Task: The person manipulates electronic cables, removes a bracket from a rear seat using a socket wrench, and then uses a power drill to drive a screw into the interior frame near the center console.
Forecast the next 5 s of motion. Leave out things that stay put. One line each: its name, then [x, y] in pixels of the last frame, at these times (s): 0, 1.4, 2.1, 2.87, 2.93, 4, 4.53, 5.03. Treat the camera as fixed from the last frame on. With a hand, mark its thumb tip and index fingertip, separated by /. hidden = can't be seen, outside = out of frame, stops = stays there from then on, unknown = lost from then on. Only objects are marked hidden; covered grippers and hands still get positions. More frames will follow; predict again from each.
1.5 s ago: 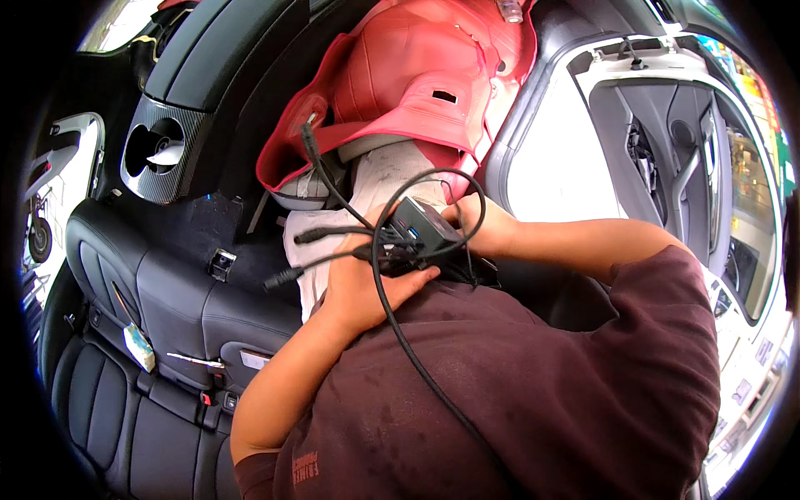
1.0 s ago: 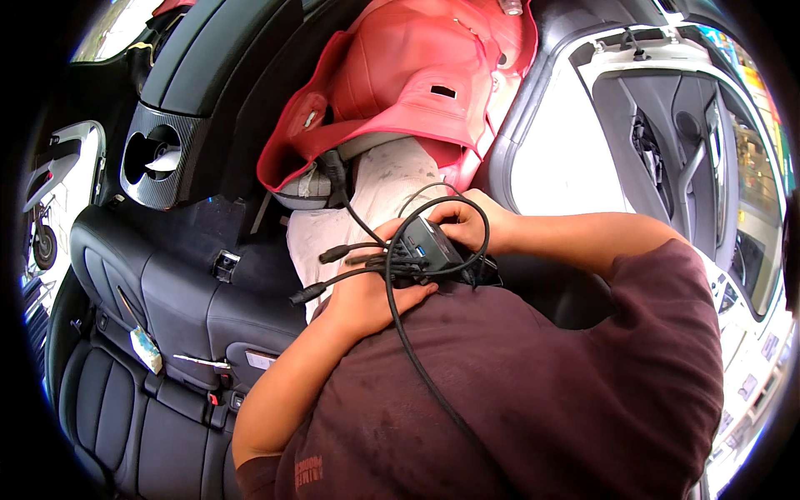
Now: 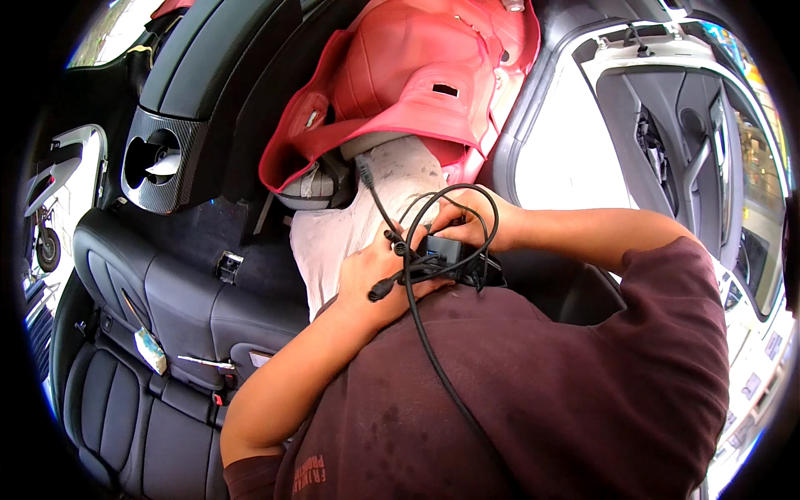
black electronic box with cables: [440, 254] [451, 250] [467, 241] [493, 224] [501, 222] [417, 288] [417, 288] hidden
smartphone: [260, 359] [260, 359] [260, 359] [270, 368] [277, 367] [221, 300] [224, 311] [311, 343]
left hand: [441, 280]/[421, 232] [423, 267]/[424, 246] [441, 256]/[427, 238] [277, 361]/[275, 357] [275, 366]/[272, 363] [275, 269]/[247, 257] [300, 267]/[252, 255] [332, 340]/[331, 340]
right hand: [441, 240]/[436, 232] [473, 242]/[467, 239] [491, 236]/[479, 231] [449, 238]/[439, 238] [459, 237]/[449, 237] [261, 240]/[247, 235] [268, 255]/[254, 235] [298, 170]/[297, 180]

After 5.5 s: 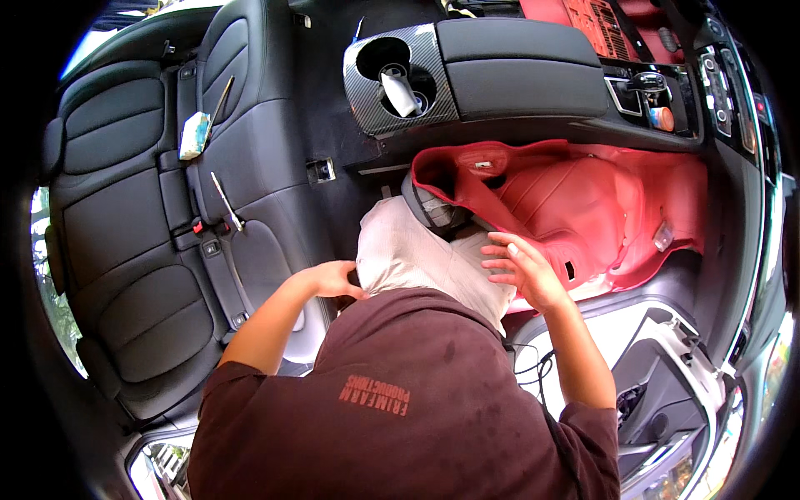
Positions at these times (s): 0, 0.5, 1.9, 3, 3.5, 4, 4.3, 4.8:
silver ratchet socket wrench: [228, 203] [228, 203] [236, 205] [321, 265] [309, 269] [338, 244] [362, 199] [346, 198]
left hand: [364, 297]/[354, 279] [350, 288]/[356, 267] [255, 211]/[257, 216] [302, 251]/[308, 246] [295, 250]/[303, 253] [314, 209]/[318, 221] [269, 128]/[248, 112] [265, 131]/[248, 114]
right hand: [511, 244]/[493, 235] [504, 253]/[490, 240] [417, 230]/[409, 205] [323, 238]/[318, 244] [306, 245]/[307, 254] [320, 219]/[321, 219] [346, 169]/[350, 174] [333, 174]/[338, 177]

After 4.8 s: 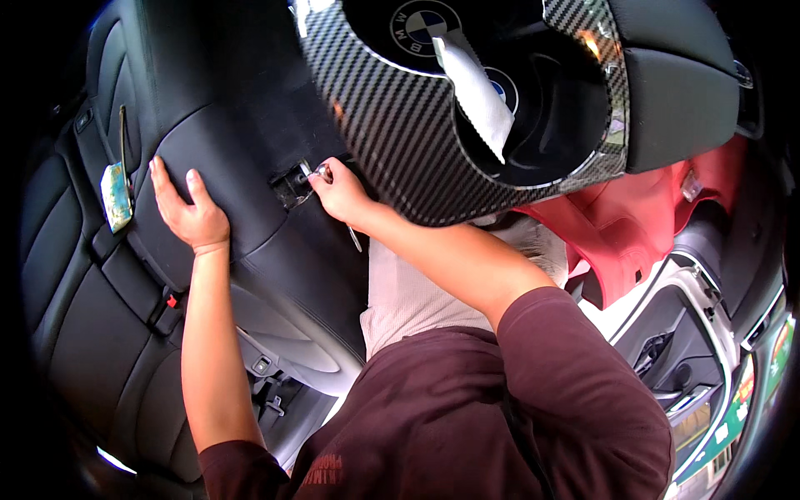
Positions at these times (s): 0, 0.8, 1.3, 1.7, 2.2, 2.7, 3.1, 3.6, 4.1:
silver ratchet socket wrench: [341, 209] [346, 207] [348, 206] [353, 195] [368, 172] [336, 160] [356, 226] [506, 254] [487, 244]
left hand: [191, 168]/[158, 154] [186, 180]/[158, 163] [210, 170]/[168, 153] [214, 161]/[169, 144] [219, 160]/[175, 142] [197, 169]/[161, 152] [240, 179]/[234, 146] [287, 213]/[262, 210] [278, 255]/[263, 215]
right hand: [310, 173]/[318, 174] [310, 180]/[319, 167] [332, 186]/[344, 170] [341, 185]/[346, 182] [357, 172]/[363, 158] [318, 161]/[325, 161] [338, 216]/[357, 218] [493, 250]/[501, 248] [471, 252]/[477, 242]

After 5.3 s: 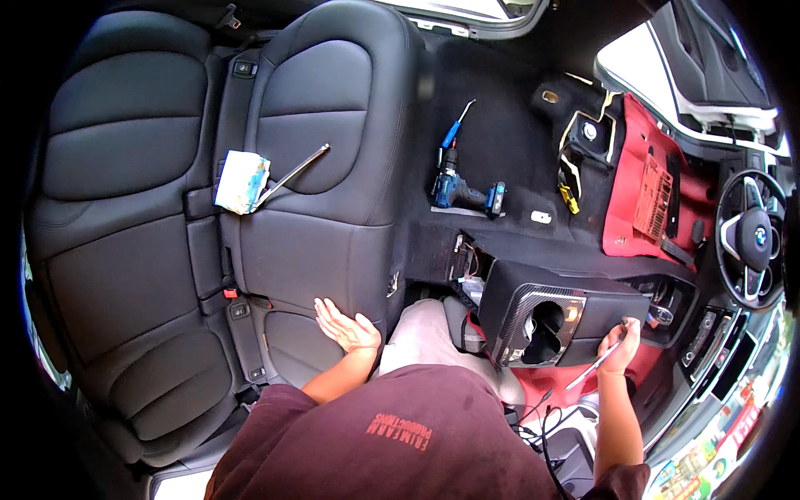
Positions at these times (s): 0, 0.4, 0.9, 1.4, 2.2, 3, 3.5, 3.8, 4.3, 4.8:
silver ratchet socket wrench: [598, 360] [599, 355] [602, 348] [602, 349] [603, 360] [605, 364] [598, 349] [580, 355] [399, 379] [385, 371]
left hand: [359, 311]/[324, 299] [361, 311]/[326, 299] [361, 306]/[327, 295] [361, 307]/[326, 296] [362, 312]/[329, 302] [360, 311]/[326, 300] [347, 302]/[317, 291] [357, 298]/[325, 285] [343, 287]/[312, 276] [344, 285]/[311, 270]
right hand: [638, 321]/[625, 322] [640, 318]/[625, 320] [642, 310]/[627, 313] [641, 312]/[626, 314] [641, 324]/[629, 324] [642, 330]/[631, 326] [638, 316]/[626, 317] [646, 319]/[632, 323] [396, 371]/[397, 373] [382, 365]/[386, 366]

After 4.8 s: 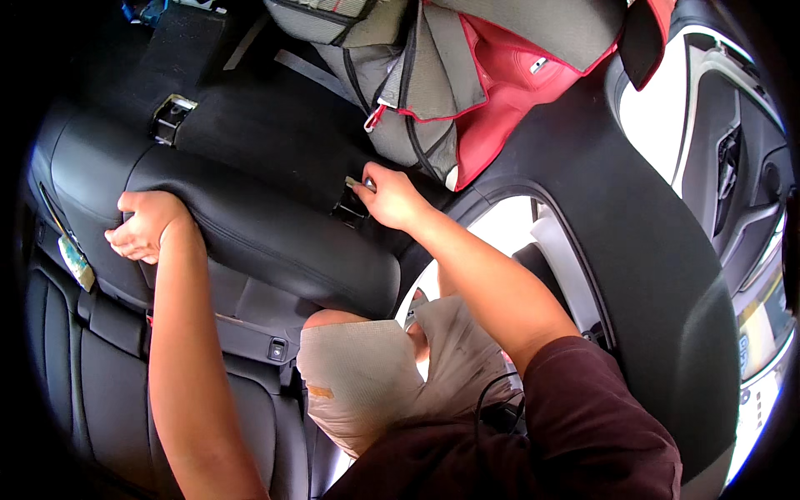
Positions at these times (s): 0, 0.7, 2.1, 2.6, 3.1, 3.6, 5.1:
silver ratchet socket wrench: [372, 189] [388, 232] [381, 188] [381, 185] [408, 191] [241, 107] [216, 92]
right hand: [355, 189]/[367, 183] [350, 183]/[363, 185] [382, 190]/[367, 169] [373, 191]/[372, 179] [373, 184]/[376, 176] [188, 94]/[207, 90] [196, 100]/[210, 88]

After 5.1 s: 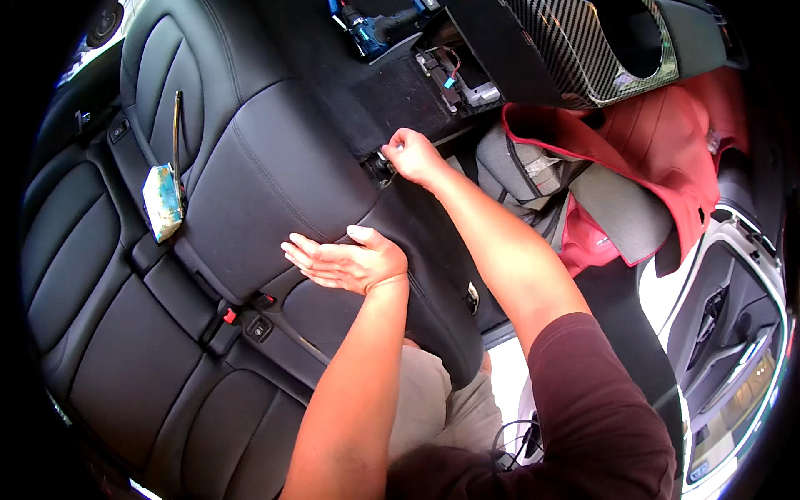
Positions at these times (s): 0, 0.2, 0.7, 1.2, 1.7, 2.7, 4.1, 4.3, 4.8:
silver ratchet socket wrench: [398, 159] [428, 166] [407, 102] [398, 94] [288, 22] [280, 23] [295, 1] outside [314, 1]
left hand: [347, 222]/[290, 235] [346, 221]/[288, 235] [138, 34]/[124, 55] [150, 33]/[135, 54] [149, 38]/[135, 58] [148, 36]/[132, 54] stops
right hand: [378, 153]/[391, 150] [394, 124]/[407, 128] [382, 91]/[396, 103] [364, 64]/[376, 76] [261, 7]/[266, 11] outside outside outside outside

